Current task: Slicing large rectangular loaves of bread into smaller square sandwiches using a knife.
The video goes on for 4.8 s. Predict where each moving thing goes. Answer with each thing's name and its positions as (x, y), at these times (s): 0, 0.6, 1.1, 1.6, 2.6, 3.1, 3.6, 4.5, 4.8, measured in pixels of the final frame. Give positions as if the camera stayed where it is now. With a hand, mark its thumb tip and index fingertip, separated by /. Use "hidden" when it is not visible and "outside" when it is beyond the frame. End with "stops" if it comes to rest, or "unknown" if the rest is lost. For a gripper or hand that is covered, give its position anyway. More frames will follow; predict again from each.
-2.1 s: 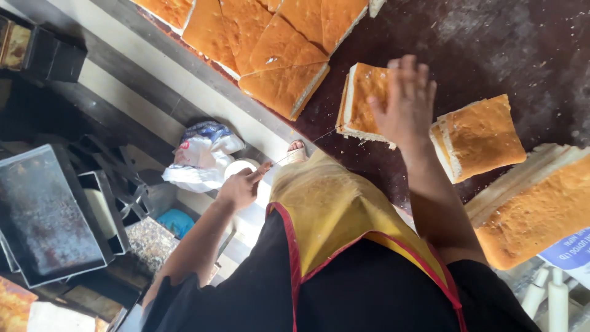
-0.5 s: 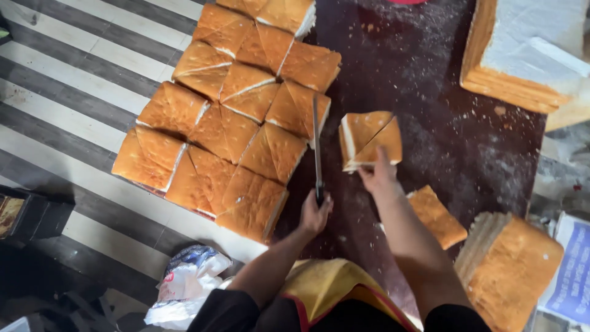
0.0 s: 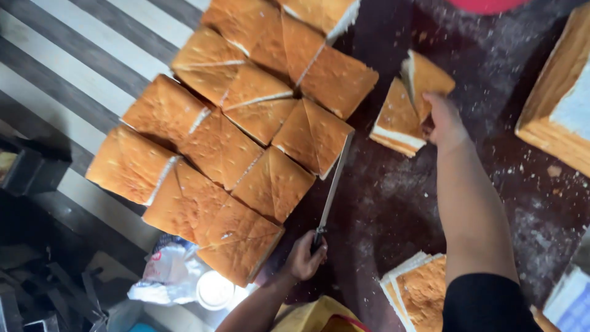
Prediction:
long bread knife with black handle: (333, 192) (333, 190) (335, 189) (338, 193) (342, 196) (339, 196) (362, 193) (386, 214) (392, 213)
square layered sandwich, cut diagonally: (411, 103) (410, 88) (418, 73) (416, 62) (378, 27) (361, 53) hidden hidden hidden
square layered sandwich: (419, 292) (419, 292) (419, 292) (419, 292) (419, 292) (419, 292) (436, 288) (383, 269) (386, 267)
left hand: (326, 246)/(324, 245) (330, 243)/(328, 243) (330, 245)/(329, 244) (335, 244)/(333, 243) (337, 247)/(335, 243) (332, 249)/(329, 248) (337, 244)/(335, 243) (359, 267)/(356, 260) (361, 265)/(360, 258)
right hand: (427, 93)/(428, 96) (381, 127)/(399, 96) (388, 96)/(426, 72) (414, 73)/(442, 79) (395, 29)/(399, 14) (438, 155)/(441, 142) (447, 316)/(453, 317) (397, 294)/(416, 261) (401, 290)/(417, 262)

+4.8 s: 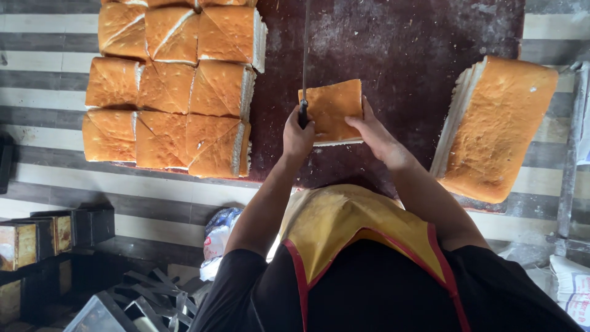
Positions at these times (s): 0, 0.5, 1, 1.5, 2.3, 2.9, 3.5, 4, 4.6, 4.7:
long bread knife with black handle: (305, 60) (296, 149) (296, 125) (294, 159) (310, 151) (307, 161) (305, 164) (302, 176) (303, 193) (307, 181)
square layered sandwich: (332, 113) (324, 117) (316, 137) (313, 142) stops
left hand: (311, 122)/(308, 119) (297, 167)/(292, 163) (287, 182)/(280, 172) (293, 191)/(285, 173) (293, 213)/(293, 186) (289, 219)/(291, 192) (292, 218)/(293, 186) (293, 216)/(295, 188) (297, 226)/(296, 204) (300, 214)/(300, 190)
right hand: (347, 118)/(358, 95) (341, 117)/(337, 92) (334, 141)/(359, 126) (332, 143)/(335, 128) (319, 143)/(328, 112) (320, 144)/(326, 116) (321, 144)/(326, 118) (297, 166)/(288, 146) stops

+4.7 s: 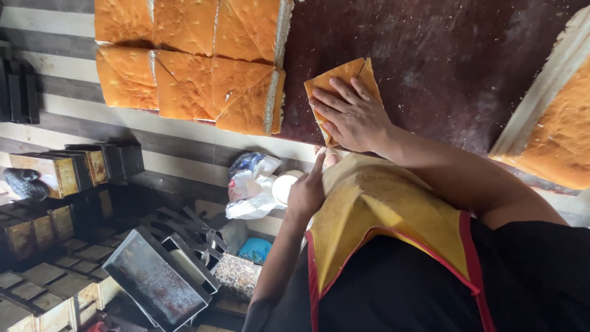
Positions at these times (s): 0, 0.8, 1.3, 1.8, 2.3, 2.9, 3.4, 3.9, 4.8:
long bread knife with black handle: (329, 141) (324, 151) (329, 140) (330, 136) (315, 167) (341, 99) (328, 14) (316, 5) (319, 7)
square layered sandwich: (344, 100) (344, 100) (344, 100) (344, 100) (344, 100) (354, 102) (344, 90) outside outside
left hand: (320, 176)/(321, 151) (318, 179)/(320, 154) (320, 173)/(321, 147) (318, 173)/(323, 143) (297, 222)/(298, 197) (311, 169)/(308, 157) (331, 96)/(334, 91) (329, 70)/(328, 70) (325, 71)/(322, 71)
right hand: (323, 125)/(312, 101) (323, 129)/(311, 102) (321, 124)/(310, 98) (316, 128)/(305, 104) (334, 106)/(338, 68) (376, 103)/(377, 90) (372, 103)/(371, 110) outside outside

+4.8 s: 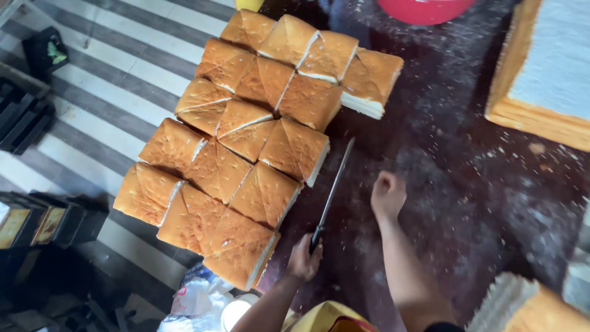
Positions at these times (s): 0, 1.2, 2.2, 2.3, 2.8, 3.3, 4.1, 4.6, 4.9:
long bread knife with black handle: (333, 194) (340, 234) (287, 254) (286, 259) (323, 307) (343, 284) (346, 281) (352, 275) (336, 291)
rectangular layered bread loaf: (525, 309) (518, 329) (373, 266) (376, 265) (373, 263) (353, 250) stops
left hand: (321, 245)/(319, 242) (311, 279)/(307, 265) (292, 313)/(289, 309) (291, 320)/(289, 314) (321, 323)/(314, 303) outside/(324, 308) outside/(328, 308) (320, 331)/(330, 298) outside/(319, 312)
right hand: (381, 177)/(383, 173) outside/(548, 318) (379, 272)/(376, 237) (401, 277)/(402, 241) (427, 310)/(426, 286) (395, 293)/(423, 274) (350, 275)/(370, 248) (348, 278)/(368, 249) (345, 278)/(364, 249)

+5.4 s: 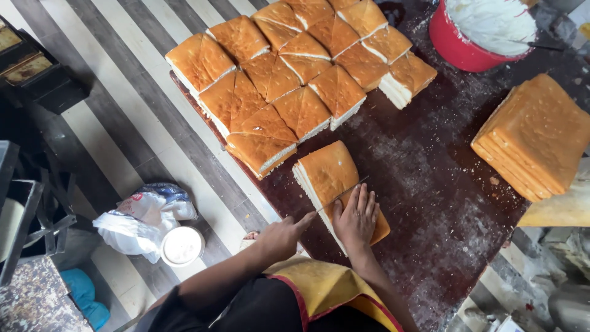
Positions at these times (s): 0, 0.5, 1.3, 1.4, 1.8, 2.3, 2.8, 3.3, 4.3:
long bread knife with black handle: (332, 200) (339, 198) (325, 208) (319, 214) (327, 207) (326, 208) (325, 207) (323, 209) (317, 208)
left hand: (297, 236)/(315, 210) (316, 226)/(329, 197) (299, 233)/(318, 209) (290, 239)/(310, 216) (308, 227)/(325, 207) (305, 229)/(325, 207) (308, 228)/(324, 207) (305, 226)/(321, 207) (294, 233)/(311, 211)
right hand: (337, 201)/(361, 184) (340, 197)/(357, 177) (332, 194)/(337, 172) (333, 194)/(339, 172) (334, 194)/(338, 173) (332, 195)/(336, 174) (331, 195)/(334, 174) stops

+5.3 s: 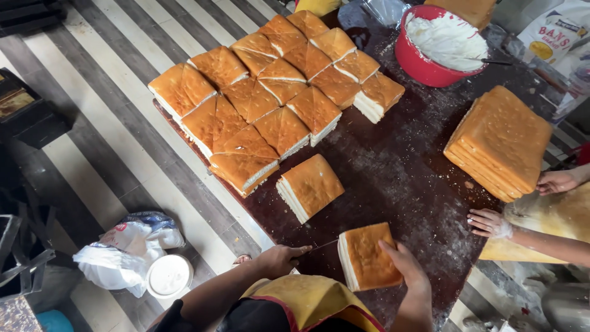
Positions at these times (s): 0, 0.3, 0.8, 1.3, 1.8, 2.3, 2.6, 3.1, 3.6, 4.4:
long bread knife with black handle: (318, 246) (341, 223) (302, 156) (314, 155) (317, 154) (312, 161) (324, 164) (292, 209) (336, 218) (347, 212)
square half of layered loaf: (311, 187) (311, 187) (311, 190) (320, 208) (318, 219) (316, 215) (324, 218) (329, 217) (337, 215) (337, 215)
square half of layered loaf: (371, 256) (370, 266) (384, 259) stops
left hand: (294, 263)/(311, 245) (299, 244)/(303, 233) (284, 211)/(291, 204) (292, 209)/(295, 204) (299, 203)/(298, 203) (293, 213)/(296, 211) (296, 213)/(300, 212) (293, 217)/(299, 200) (288, 238)/(307, 224) (299, 233)/(318, 217)
right hand: (380, 242)/(387, 241) (385, 257)/(391, 260) (342, 181)/(349, 171) (340, 212)/(337, 213) (322, 258)/(335, 241) (356, 243)/(355, 236) (346, 234)/(344, 224) (346, 231)/(342, 223) (349, 221)/(372, 212) (346, 219)/(369, 210)

